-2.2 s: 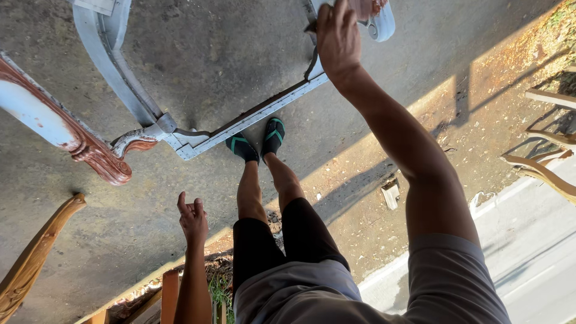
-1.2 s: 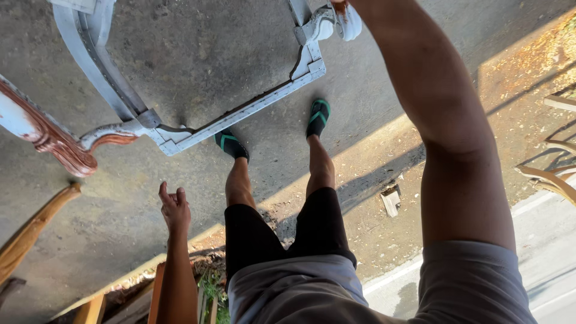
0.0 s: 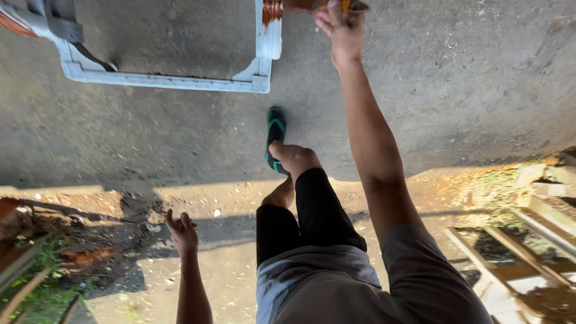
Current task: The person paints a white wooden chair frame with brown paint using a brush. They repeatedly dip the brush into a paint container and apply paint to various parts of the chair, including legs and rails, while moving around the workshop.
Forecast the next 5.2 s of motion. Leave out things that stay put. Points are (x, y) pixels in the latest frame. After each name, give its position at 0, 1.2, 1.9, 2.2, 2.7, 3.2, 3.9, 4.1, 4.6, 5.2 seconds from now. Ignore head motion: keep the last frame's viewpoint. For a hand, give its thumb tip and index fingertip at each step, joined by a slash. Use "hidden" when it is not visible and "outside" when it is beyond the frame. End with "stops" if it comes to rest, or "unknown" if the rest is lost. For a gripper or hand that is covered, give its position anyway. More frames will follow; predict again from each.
paintbrush with orange handle: (324, 5) outside outside outside outside (335, 14) (330, 31) (334, 33) (324, 37) (311, 60)
left hand: (185, 215)/(170, 212) (305, 91)/(284, 91) (312, 95)/(297, 97) (322, 95)/(306, 99) (329, 105)/(315, 114) (333, 108)/(317, 117) (339, 106)/(324, 114) (341, 111)/(326, 120) (330, 109)/(312, 118) (288, 100)/(272, 102)
right hand: (332, 13)/(333, 7) outside outside outside outside (344, 14)/(344, 7) (337, 39)/(337, 31) (338, 39)/(342, 33) (331, 39)/(331, 32) (326, 64)/(328, 56)

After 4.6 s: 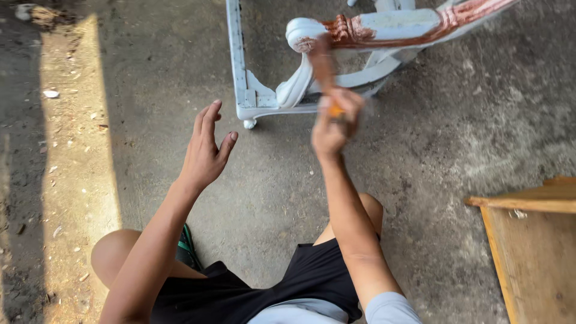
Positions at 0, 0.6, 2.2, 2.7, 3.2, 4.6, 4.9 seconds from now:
paintbrush with orange handle: (328, 81) (294, 88) hidden (245, 79) (281, 93) (275, 87) (281, 81)
left hand: (235, 136)/(216, 102) (238, 125)/(232, 104) (221, 120)/(220, 105) (215, 116)/(212, 101) (224, 121)/(224, 108) (227, 147)/(230, 132) (224, 147)/(227, 131)
right hand: (326, 96)/(334, 90) (294, 111)/(304, 109) unknown

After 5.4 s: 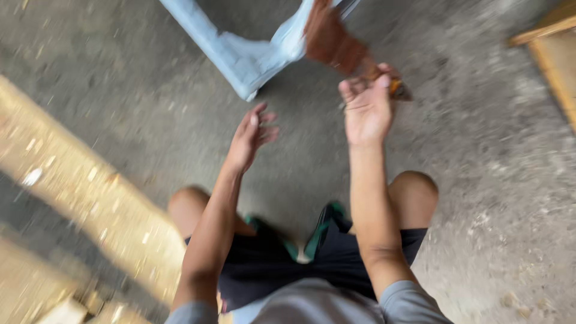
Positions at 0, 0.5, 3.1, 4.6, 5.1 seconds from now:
paintbrush with orange handle: (358, 61) (355, 52) outside hidden hidden
left hand: (256, 119)/(264, 107) (174, 181)/(173, 168) outside outside outside
right hand: (389, 81)/(384, 66) (376, 75)/(365, 71) outside unknown

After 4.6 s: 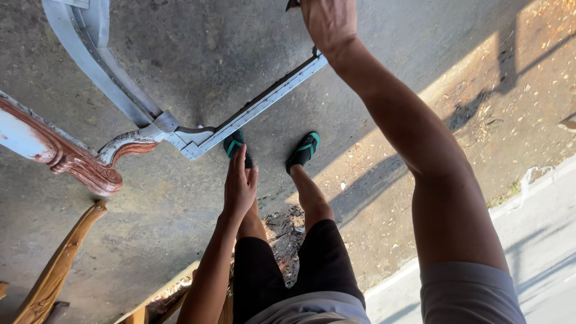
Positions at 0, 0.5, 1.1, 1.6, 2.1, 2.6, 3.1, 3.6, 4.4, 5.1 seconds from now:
paintbrush with orange handle: hidden hidden (369, 26) (402, 36) (377, 32) (389, 32) (396, 1) (382, 9) (351, 18) (337, 24)
left hand: (257, 165)/(244, 144) (251, 161)/(238, 139) (260, 154)/(247, 130) (295, 107)/(276, 83) (305, 94)/(304, 71) (309, 103)/(308, 82) (309, 104)/(309, 84) (303, 103)/(302, 82) (313, 106)/(317, 86) (287, 94)/(282, 73)

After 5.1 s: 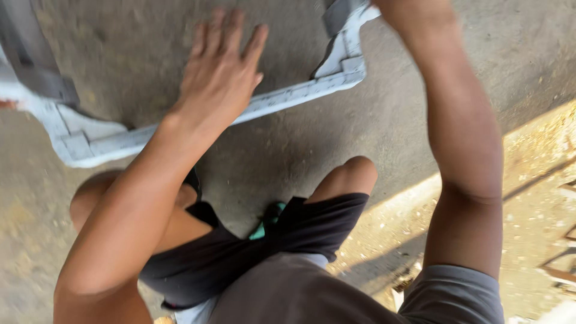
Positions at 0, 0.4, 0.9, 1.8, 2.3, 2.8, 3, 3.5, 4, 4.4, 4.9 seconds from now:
paintbrush with orange handle: (358, 4) (344, 16) (334, 29) (339, 35) (336, 7) (334, 7) outside (391, 31) (388, 48) (378, 45) (385, 45)
left hand: (258, 76)/(258, 29) (256, 87)/(255, 43) (265, 99)/(267, 58) (264, 102)/(269, 58) (263, 100)/(269, 56) (257, 102)/(263, 57) (262, 103)/(270, 59) (264, 105)/(274, 63) (263, 118)/(273, 79) (265, 115)/(276, 77) (265, 120)/(276, 85)
right hand: (354, 10)/(358, 9) (352, 14)/(357, 1) (339, 33)/(349, 22) (343, 37)/(348, 27) (339, 10)/outside (342, 10)/(339, 2) outside (377, 35)/(390, 27) (378, 59)/(389, 55) (373, 65)/(382, 61) (374, 63)/(380, 60)

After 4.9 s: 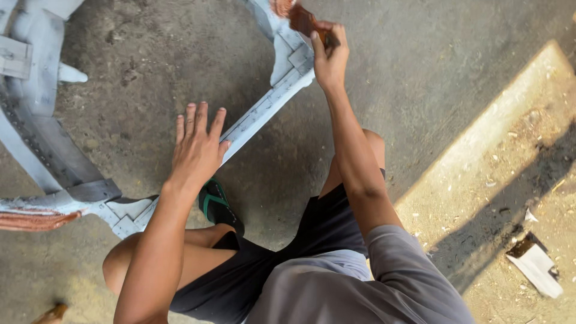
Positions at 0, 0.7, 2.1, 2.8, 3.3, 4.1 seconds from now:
paintbrush with orange handle: (311, 25) (321, 13) (312, 34) (311, 39) (317, 16) outside
left hand: (230, 149)/(223, 117) (231, 148)/(227, 114) (233, 155)/(229, 123) (239, 151)/(236, 119) (284, 123)/(285, 96) (270, 140)/(260, 134)
right hand: (311, 46)/(314, 40) (322, 14)/(326, 8) (321, 35)/(323, 27) (328, 37)/(328, 34) (323, 18)/(326, 17) outside

